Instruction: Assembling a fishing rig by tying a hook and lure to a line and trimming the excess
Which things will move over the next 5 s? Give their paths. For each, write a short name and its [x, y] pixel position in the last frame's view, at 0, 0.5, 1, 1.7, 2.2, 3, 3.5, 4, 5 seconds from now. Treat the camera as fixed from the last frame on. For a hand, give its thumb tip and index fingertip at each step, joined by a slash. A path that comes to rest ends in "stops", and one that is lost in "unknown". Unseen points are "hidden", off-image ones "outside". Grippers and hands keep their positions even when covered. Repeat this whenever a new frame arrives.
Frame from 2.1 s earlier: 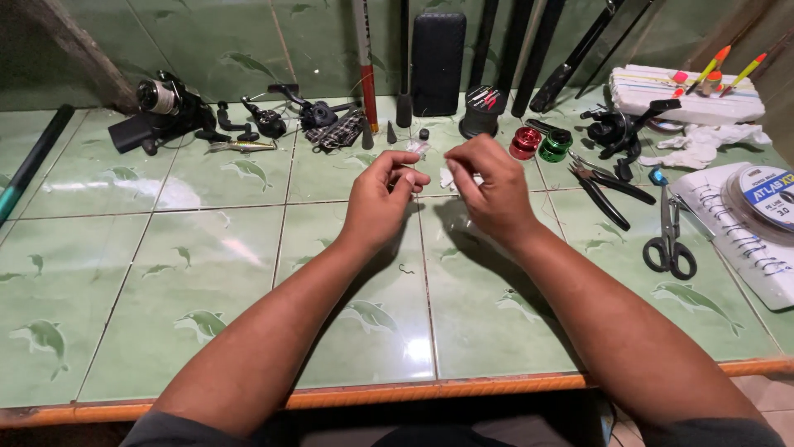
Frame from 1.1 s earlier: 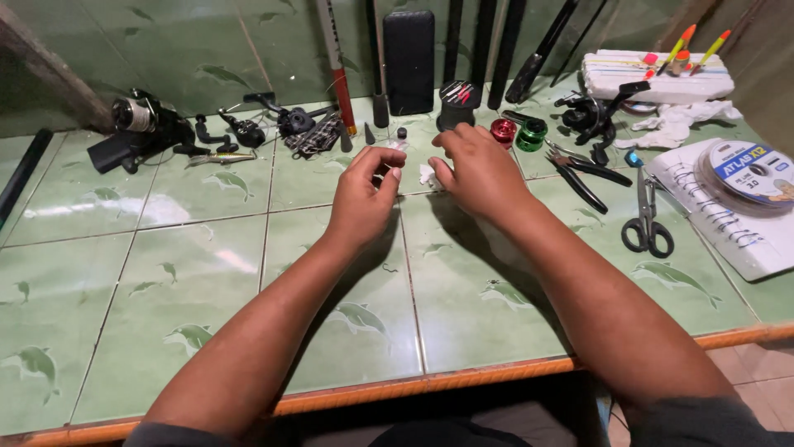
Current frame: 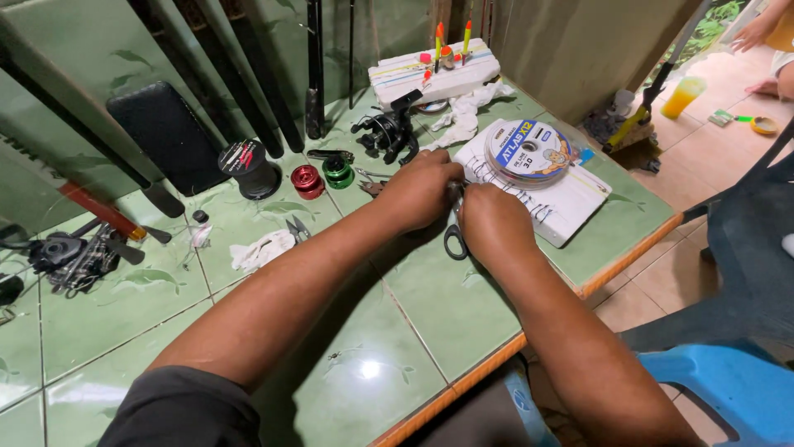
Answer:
metal nail clipper: [458, 190] [445, 180] [407, 200] [416, 238] [418, 255] [423, 247] [421, 212] [414, 210] [412, 213]
small fishing hook: [384, 275] [384, 275] [384, 275] [384, 275] [384, 275] [393, 259] [392, 210] stops
left hand: [452, 190]/[459, 184] [436, 187]/[437, 175] [400, 206]/[398, 190] [399, 255]/[400, 237] [390, 282]/[387, 270] [391, 260]/[387, 253] [387, 212]/[390, 206] stops
right hand: [470, 207]/[477, 209] [462, 196]/[473, 204] [424, 221]/[428, 191] [436, 246]/[431, 223] [433, 267]/[428, 241] [439, 258]/[433, 234] [432, 240]/[424, 209] [421, 232]/[416, 207] [421, 231]/[416, 211]

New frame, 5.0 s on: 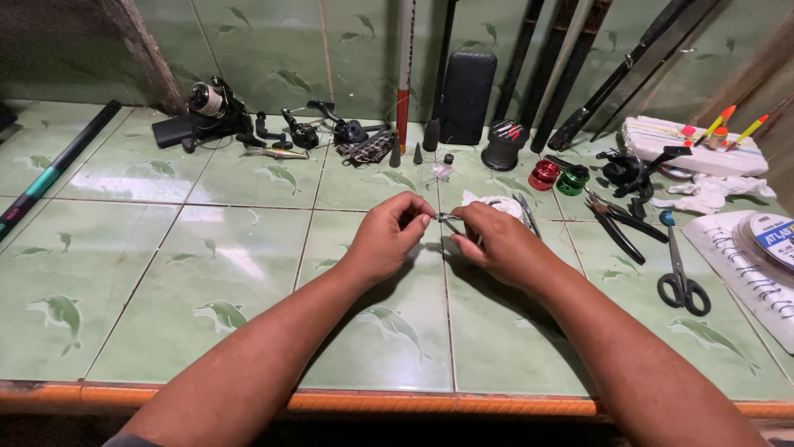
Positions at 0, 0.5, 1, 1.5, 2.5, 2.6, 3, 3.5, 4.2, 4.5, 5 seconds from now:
metal nail clipper: [450, 221] [454, 183] [467, 182] [495, 171] [473, 178] stops
small fishing hook: [433, 217] [429, 181] [436, 190] [443, 189] [441, 180] stops
left hand: [424, 219]/[431, 216] [428, 180]/[427, 162] [429, 186]/[430, 184] [437, 187]/[439, 184] [434, 178]/[438, 182] stops
right hand: [457, 239]/[454, 220] [461, 207]/[459, 180] [469, 190]/[473, 167] [503, 163]/[499, 158] [482, 179]/[484, 175] [481, 179]/[485, 176] [477, 185]/[486, 176] [473, 186]/[484, 178] [476, 182]/[486, 177] [481, 177]/[488, 172] [482, 175]/[491, 174]

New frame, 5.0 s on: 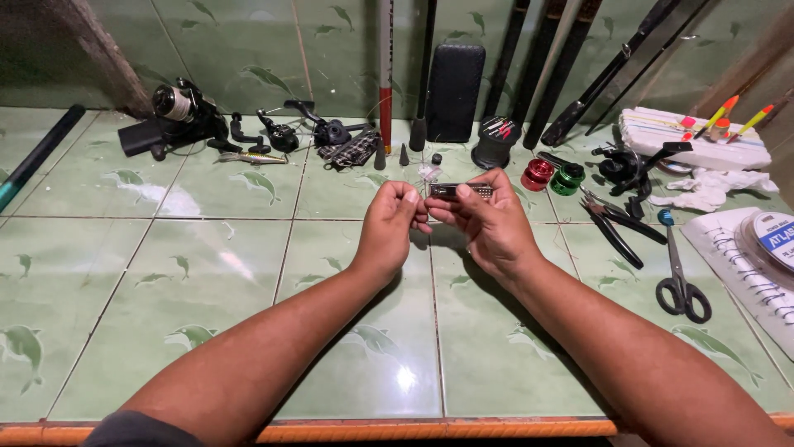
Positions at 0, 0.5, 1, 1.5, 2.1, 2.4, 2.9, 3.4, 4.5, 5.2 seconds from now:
metal nail clipper: [457, 191] [461, 204] [426, 251] [443, 258] [443, 258] [443, 258] [428, 257] hidden hidden [551, 232]
small crumpled white tissue: [493, 213] [493, 213] [493, 213] [493, 213] [493, 213] [493, 213] [493, 213] [493, 213] [485, 186] [552, 187]
small fishing hook: [421, 194] [425, 195] [421, 195] [433, 203] [432, 210] [428, 201] [418, 194] [417, 195] [426, 203] [435, 210]
left hand: [411, 190]/[418, 194] [422, 195]/[422, 193] [418, 198]/[420, 192] [431, 207]/[434, 204] [425, 204]/[437, 206] [426, 205]/[427, 206] [417, 200]/[418, 201] [415, 201]/[416, 202] [427, 212]/[429, 212] [433, 211]/[434, 209]
right hand: [465, 186]/[475, 184] [449, 214]/[452, 179] [424, 267]/[440, 244] [445, 227]/[448, 208] [446, 219]/[439, 226] [453, 210]/[441, 211] [433, 266]/[432, 247] [552, 214]/[552, 213] [506, 201]/[502, 183] [442, 222]/[443, 210]

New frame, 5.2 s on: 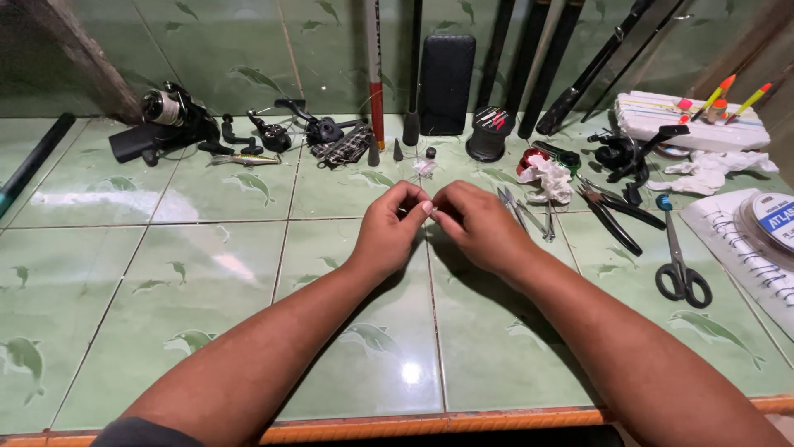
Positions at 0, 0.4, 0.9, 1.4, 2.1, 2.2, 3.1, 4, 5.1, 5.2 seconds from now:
black spool of grey fishing line: [489, 133] [489, 133] [499, 131] [508, 124] [409, 207] [406, 213] [387, 197] [370, 191] [357, 210] [357, 210]
left hand: [427, 207]/[428, 206] [432, 207]/[433, 205] [489, 152]/[483, 138] [516, 132]/[492, 107] [413, 207]/[400, 165] [408, 213]/[397, 168] [369, 182]/[375, 165] [381, 191]/[361, 156] [439, 245]/[441, 219] [439, 244]/[439, 227]
right hand: [437, 219]/[437, 206] [443, 198]/[443, 196] [445, 226]/[446, 215] [453, 218]/[461, 219] [466, 217]/[461, 208] [463, 221]/[459, 212] [457, 207]/[460, 208] [425, 239]/[427, 238] [445, 233]/[445, 243] [445, 234]/[447, 245]

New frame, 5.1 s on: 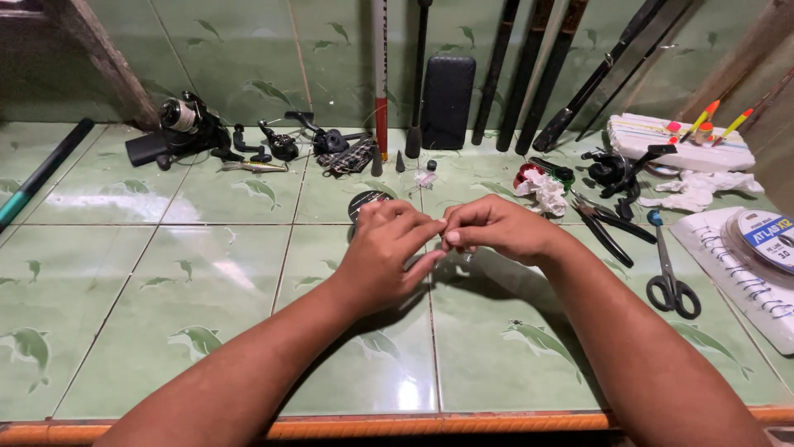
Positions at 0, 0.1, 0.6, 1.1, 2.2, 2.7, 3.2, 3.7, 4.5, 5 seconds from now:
left hand: [444, 252]/[446, 227] [445, 251]/[445, 235] [421, 221]/[420, 222] [423, 223]/[421, 223] [383, 204]/[387, 199] [407, 219]/[408, 212] [417, 217]/[425, 207] [396, 214]/[402, 203] [427, 219]/[425, 209] [415, 198]/[415, 191]
right hand: [450, 241]/[450, 251] [449, 242]/[451, 253] [467, 202]/[466, 211] [452, 205]/[448, 211] [483, 171]/[478, 187] [534, 146]/[528, 165] [474, 199]/[458, 210] [510, 162]/[514, 138] [416, 249]/[429, 233] [419, 253]/[425, 266]

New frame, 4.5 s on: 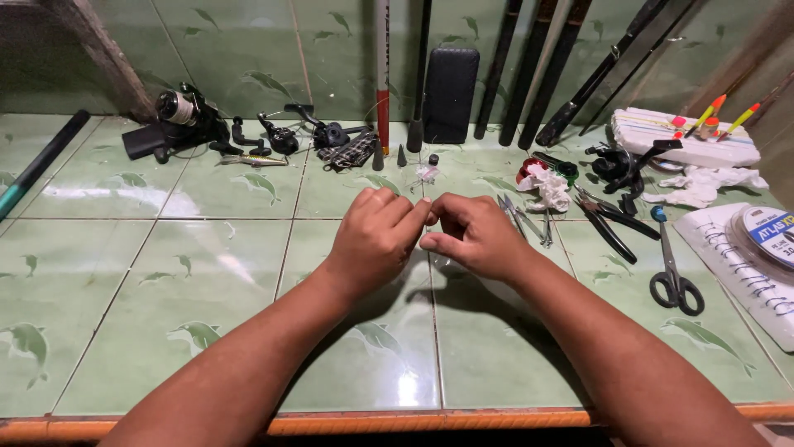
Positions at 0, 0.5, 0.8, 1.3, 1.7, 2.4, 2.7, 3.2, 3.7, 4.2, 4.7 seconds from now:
left hand: [432, 213]/[429, 202] [419, 192]/[420, 184] [395, 172]/[396, 168] [356, 150]/[366, 147] [379, 187]/[409, 158] [443, 196]/[449, 186] [467, 223]/[469, 230] [460, 242]/[461, 247] [462, 246]/[456, 247] [444, 192]/[447, 205] [441, 190]/[449, 200]
right hand: [420, 242]/[433, 227] [422, 247]/[428, 260] [479, 174]/[470, 189] [463, 197]/[464, 196] [476, 177]/[479, 190] [469, 174]/[460, 164] [461, 169]/[453, 161] [452, 180]/[445, 175] [459, 175]/[454, 174] [494, 190]/[481, 195] [466, 196]/[457, 191]

